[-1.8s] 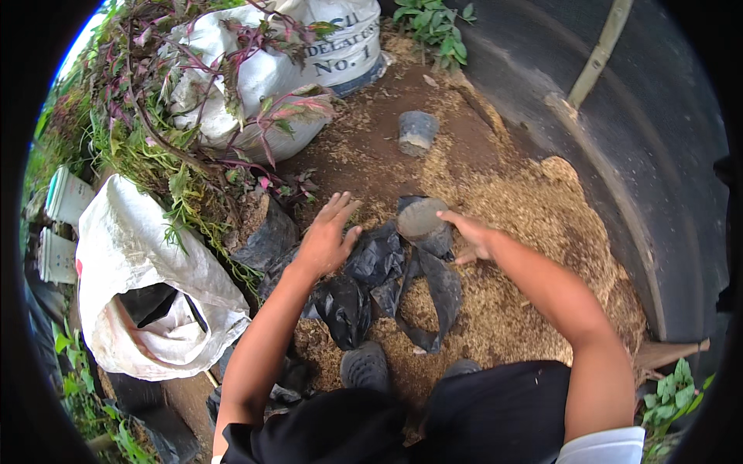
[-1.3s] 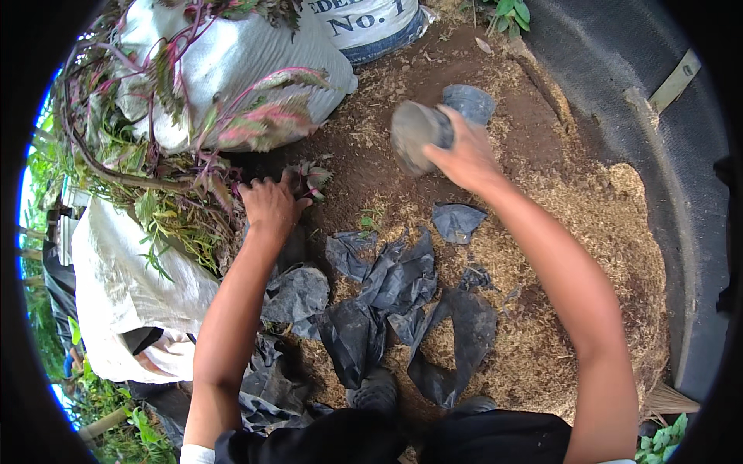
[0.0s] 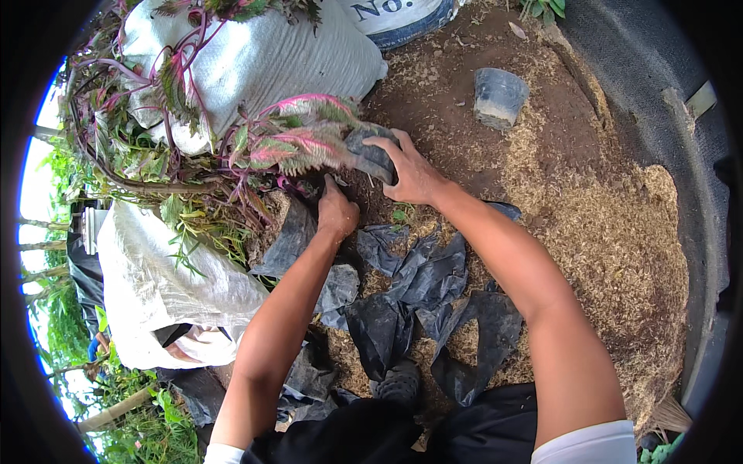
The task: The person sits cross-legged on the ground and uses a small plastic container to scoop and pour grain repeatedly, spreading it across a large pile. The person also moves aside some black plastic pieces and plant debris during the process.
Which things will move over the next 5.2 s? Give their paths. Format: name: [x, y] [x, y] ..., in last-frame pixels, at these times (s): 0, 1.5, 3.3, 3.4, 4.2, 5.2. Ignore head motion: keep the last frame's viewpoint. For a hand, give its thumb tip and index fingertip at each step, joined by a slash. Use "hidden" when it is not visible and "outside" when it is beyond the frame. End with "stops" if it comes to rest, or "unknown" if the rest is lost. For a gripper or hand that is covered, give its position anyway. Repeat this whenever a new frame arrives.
grey plastic scoop pot: [371, 151] [679, 358] [503, 144] [502, 144] [436, 215] [696, 333]
left hand: [348, 205]/[321, 170] [481, 297]/[489, 254] [425, 245]/[413, 204] [429, 242]/[415, 199] [415, 231]/[398, 199] [388, 229]/[359, 204]
right hand: [388, 187]/[367, 141] [669, 376]/[695, 345] [504, 175]/[528, 131] [498, 176]/[519, 131] [431, 252]/[456, 201] [672, 348]/[712, 338]

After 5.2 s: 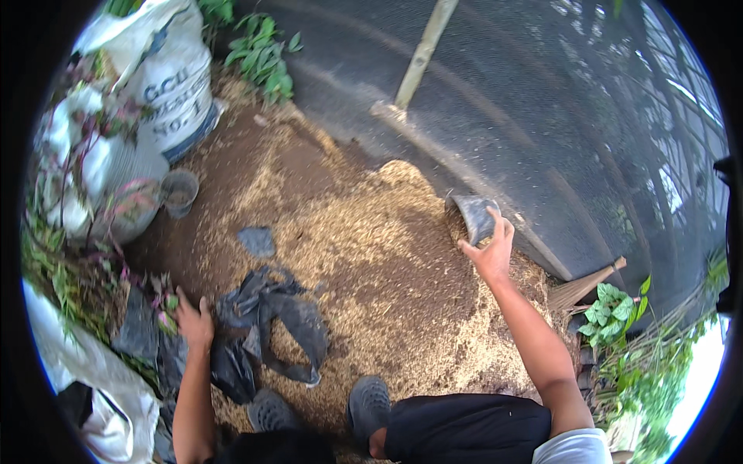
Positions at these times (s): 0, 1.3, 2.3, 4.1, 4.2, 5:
grey plastic scoop pot: [472, 219] [201, 236] [256, 232] [222, 216] [220, 219] [194, 189]
left hand: [202, 301]/[176, 289] [207, 308]/[185, 297] [189, 273]/[191, 250] [195, 231]/[186, 226] [197, 229]/[188, 224] [152, 266]/[142, 263]
right hand: [461, 245]/[492, 208] [219, 259]/[204, 218] [265, 232]/[272, 236] [226, 239]/[232, 198] [224, 243]/[231, 202] [189, 208]/[217, 187]

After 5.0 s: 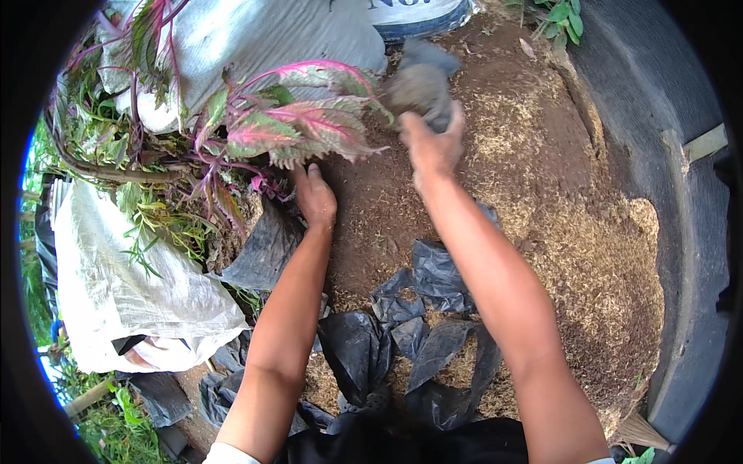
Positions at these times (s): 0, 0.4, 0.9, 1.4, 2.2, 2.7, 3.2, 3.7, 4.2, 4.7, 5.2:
grey plastic scoop pot: [420, 95] [420, 83] [406, 90] [400, 109] [453, 102] [505, 72] [498, 79] [486, 107] [597, 197] hidden hidden
grey plastic pot with drain holes: [431, 57] [431, 57] [431, 57] [431, 57] [431, 57] [431, 57] [447, 45] [425, 65] stops
bunch of torn black plastic: [416, 334] [416, 334] [416, 334] [416, 334] [416, 334] [416, 334] [416, 334] [416, 334] [416, 334] [416, 334] [456, 304]
left hand: [314, 166]/[301, 154] [331, 161]/[316, 137] [337, 137]/[324, 116] [356, 127]/[350, 108] [364, 128]/[353, 119] [390, 100]/[372, 77] [442, 76]/[445, 65] [435, 81]/[436, 74] [530, 107]/[537, 86] [559, 368]/[575, 323] [448, 325]/[450, 281]
right hand: [404, 119]/[454, 108] [389, 108]/[440, 71] [387, 128]/[420, 78] [387, 148]/[413, 91] [460, 108]/[481, 114] [477, 91]/[524, 72] [471, 104]/[510, 74] [465, 130]/[511, 107] [599, 203]/[586, 191] [651, 395]/[689, 381] unknown

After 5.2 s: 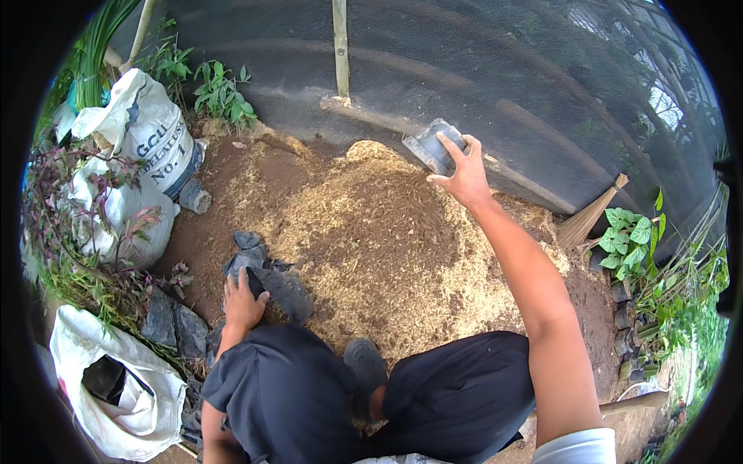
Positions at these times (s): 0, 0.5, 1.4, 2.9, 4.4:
grey plastic scoop pot: [435, 146] [416, 163] [486, 321] [484, 354] [484, 354]
bunch of torn black plastic: [267, 284] [254, 297] [258, 269] [280, 233] [280, 233]
left hand: [264, 292]/[240, 267] [264, 313]/[259, 307] [251, 287]/[257, 278] [370, 219]/[338, 204] [379, 200]/[348, 203]
right hand: [429, 179]/[445, 134] [430, 188]/[441, 144] [497, 311]/[500, 314] [419, 238]/[449, 248] [421, 216]/[435, 231]

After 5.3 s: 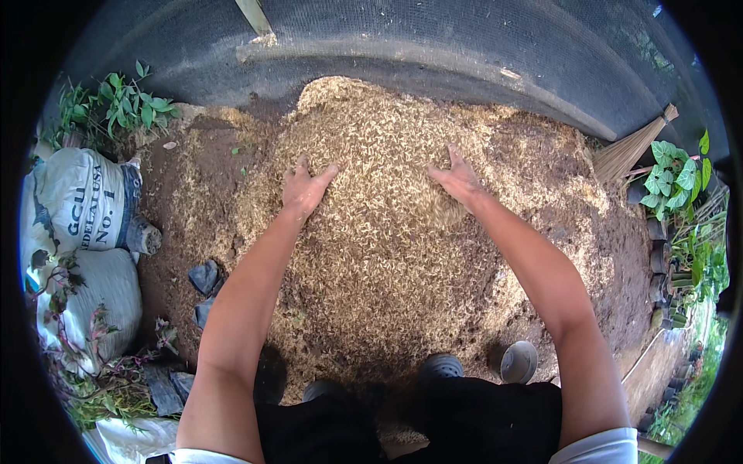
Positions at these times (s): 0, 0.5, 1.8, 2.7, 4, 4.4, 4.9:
rice husk and soil mix: [383, 191] [369, 189] [379, 236] [381, 236] [362, 205] [367, 230] [353, 229]
left hand: [337, 166]/[296, 156] [340, 150]/[329, 163] [299, 224]/[314, 239] [317, 258]/[287, 260] [274, 156]/[272, 166] [320, 211]/[295, 216] [316, 208]/[348, 210]
right hand: [419, 169]/[451, 145] [399, 136]/[399, 152] [451, 217]/[453, 236] [441, 267]/[467, 253] [445, 165]/[440, 167] [415, 238]/[446, 226] [372, 212]/[376, 218]

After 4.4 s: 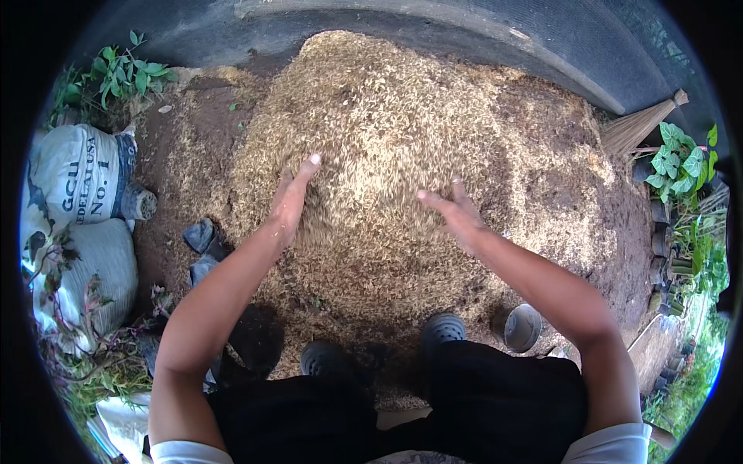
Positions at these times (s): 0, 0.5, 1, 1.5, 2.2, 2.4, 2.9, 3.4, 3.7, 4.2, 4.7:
rice husk and soil mix: [369, 180] [355, 177] [370, 149] [386, 170] [375, 177] [373, 179] [375, 141] [373, 172] [369, 183] [369, 160] [385, 132]
left hand: [320, 157]/[294, 167] [316, 155]/[350, 157] [289, 93]/[302, 85] [320, 127]/[298, 108] [326, 148]/[311, 161] [325, 145]/[314, 160] [289, 83]/[292, 97] [332, 137]/[294, 138] [327, 139]/[323, 159] [345, 110]/[306, 118] [376, 106]/[344, 92]
right hand: [420, 187]/[451, 178] [376, 154]/[379, 166] [448, 103]/[441, 91] [465, 138]/[486, 113] [421, 165]/[431, 178] [419, 162]/[427, 177] [468, 91]/[459, 115] [418, 171]/[449, 155] [408, 162]/[421, 178] [393, 151]/[400, 131] [403, 116]/[414, 92]

